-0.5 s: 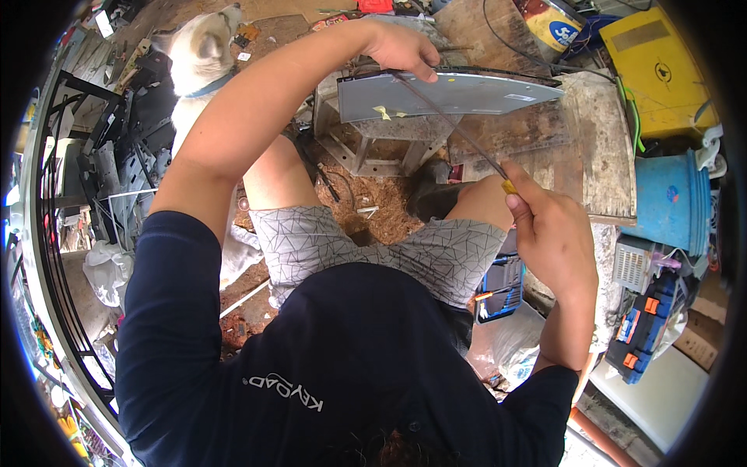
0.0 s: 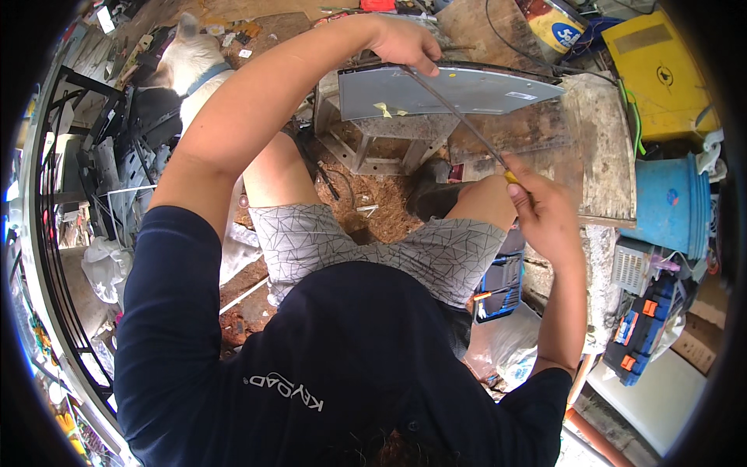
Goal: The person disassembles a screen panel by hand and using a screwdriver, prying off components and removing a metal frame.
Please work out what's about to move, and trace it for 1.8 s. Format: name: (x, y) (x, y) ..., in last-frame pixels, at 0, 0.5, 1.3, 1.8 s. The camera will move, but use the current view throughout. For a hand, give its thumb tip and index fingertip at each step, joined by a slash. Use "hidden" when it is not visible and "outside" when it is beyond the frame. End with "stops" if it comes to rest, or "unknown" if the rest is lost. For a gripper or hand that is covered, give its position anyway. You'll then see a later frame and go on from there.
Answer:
long screwdriver with yellow handle: (474, 132) (466, 137) (450, 136) (434, 134)
right hand: (511, 187)/(507, 155) (497, 194)/(494, 163) (491, 198)/(486, 164) (467, 208)/(468, 169)

